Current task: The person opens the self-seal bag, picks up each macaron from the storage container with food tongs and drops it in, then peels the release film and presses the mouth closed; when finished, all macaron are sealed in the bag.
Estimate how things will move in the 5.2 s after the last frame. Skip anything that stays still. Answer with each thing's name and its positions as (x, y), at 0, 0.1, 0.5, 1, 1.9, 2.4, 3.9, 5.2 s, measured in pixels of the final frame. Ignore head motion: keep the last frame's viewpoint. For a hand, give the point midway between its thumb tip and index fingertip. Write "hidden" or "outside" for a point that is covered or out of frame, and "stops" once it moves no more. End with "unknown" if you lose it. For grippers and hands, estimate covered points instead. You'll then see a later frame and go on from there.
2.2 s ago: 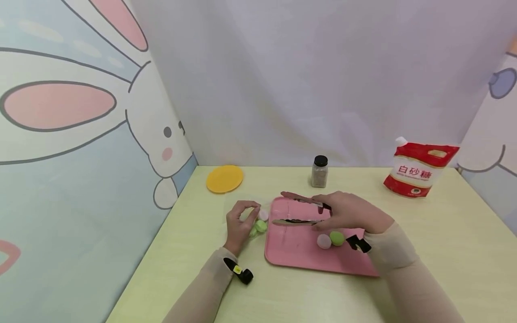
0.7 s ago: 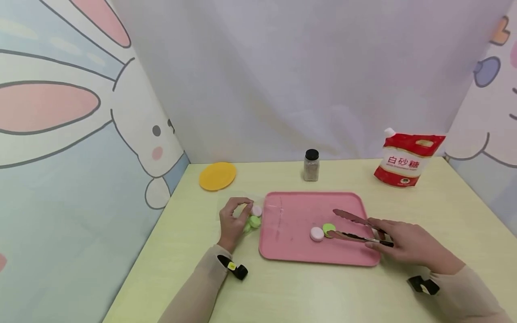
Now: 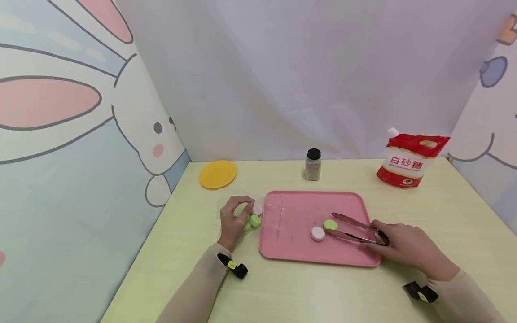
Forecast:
metal food tongs with black handle: (372, 236) (373, 235) (373, 236) (373, 236) (373, 236) (371, 227) (272, 210) (375, 227)
green macaron: (330, 225) (331, 225) (332, 223) (332, 222) (333, 221) (330, 212) hidden hidden
right hand: (373, 247) (373, 247) (370, 246) (371, 245) (372, 246) (368, 237) (275, 218) (371, 230)

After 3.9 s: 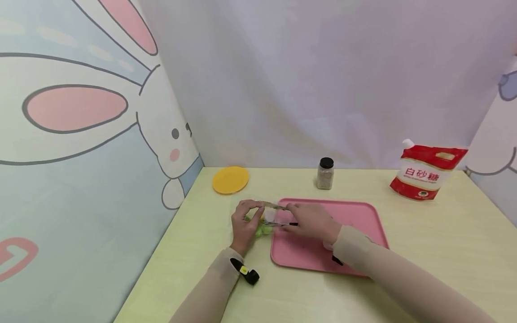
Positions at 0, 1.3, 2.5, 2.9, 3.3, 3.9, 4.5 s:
metal food tongs with black handle: (284, 216) (389, 237) (388, 239) (383, 248) (376, 253) (376, 248) (369, 244)
pale pink macaron: (327, 245) (327, 245) (327, 245) (327, 245) (331, 241) (332, 230) (324, 224)
right hand: (286, 224) (385, 240) (384, 244) (377, 252) (369, 259) (372, 254) (363, 251)

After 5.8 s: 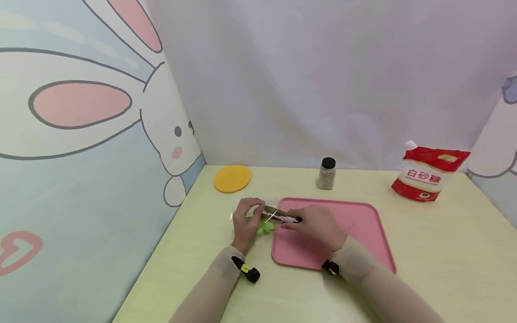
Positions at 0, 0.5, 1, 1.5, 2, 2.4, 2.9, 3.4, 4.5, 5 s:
metal food tongs with black handle: (290, 217) (291, 219) (292, 220) (292, 221) (297, 218) (325, 220) (386, 227) (423, 235) (432, 242) (432, 242)
left hand: (264, 206) (264, 207) (264, 208) (265, 208) (265, 207) (266, 207) (265, 207) (264, 208) (279, 189) (289, 202)
right hand: (284, 224) (283, 226) (283, 227) (283, 227) (290, 226) (315, 231) (377, 235) (418, 235) (340, 232) (287, 238)

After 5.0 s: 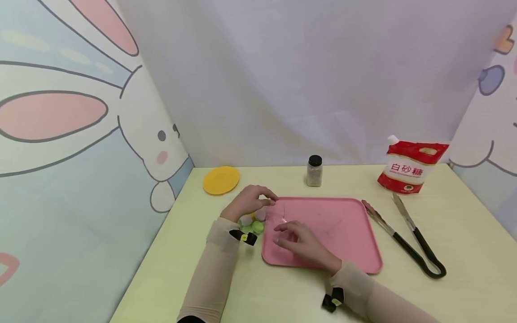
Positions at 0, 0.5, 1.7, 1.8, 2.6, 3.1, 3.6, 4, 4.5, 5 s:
clear self-seal bag of macarons: (258, 220) (257, 221) (277, 196) (285, 198) (300, 202) (299, 211) (296, 212) (297, 212) (295, 217) (296, 220)
left hand: (276, 203) (274, 205) (244, 179) (253, 181) (278, 186) (284, 192) (287, 197) (285, 195) (287, 197) (289, 200)
right hand: (275, 239) (270, 246) (308, 182) (315, 180) (331, 182) (285, 188) (284, 191) (283, 192) (281, 196) (286, 193)

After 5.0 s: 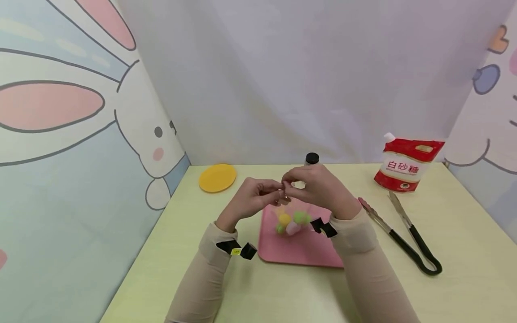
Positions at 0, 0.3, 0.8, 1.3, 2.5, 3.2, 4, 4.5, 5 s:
clear self-seal bag of macarons: (294, 214) (294, 212) (294, 212) (294, 210) (294, 213) (294, 214) (295, 213) (292, 207) (278, 200)
thin release film strip: hidden hidden hidden hidden hidden hidden hidden (293, 176) (307, 161)
left hand: (287, 195) (285, 191) (285, 193) (284, 187) (287, 197) (286, 194) (286, 193) (280, 185) (262, 175)
right hand: (284, 188) (286, 188) (284, 189) (286, 185) (283, 192) (282, 194) (285, 186) (305, 165) (322, 154)

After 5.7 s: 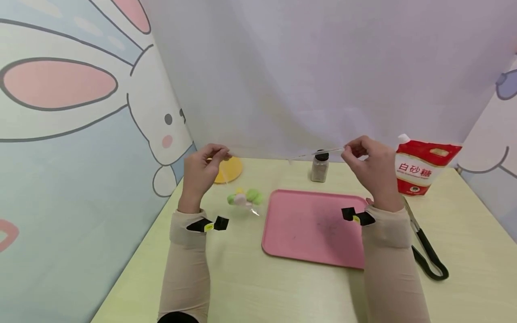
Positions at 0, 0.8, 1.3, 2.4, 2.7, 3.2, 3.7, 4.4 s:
clear self-seal bag of macarons: (245, 181) (223, 181) (257, 187) (301, 198) stops
thin release film strip: (319, 153) (316, 227) (313, 230) stops
left hand: (226, 152) (210, 150) (242, 154) (272, 169) (277, 170) (294, 175) (287, 176) (281, 179)
right hand: (351, 148) (335, 200) (303, 194) (327, 184) (327, 185) (328, 182) (331, 182) (335, 181)

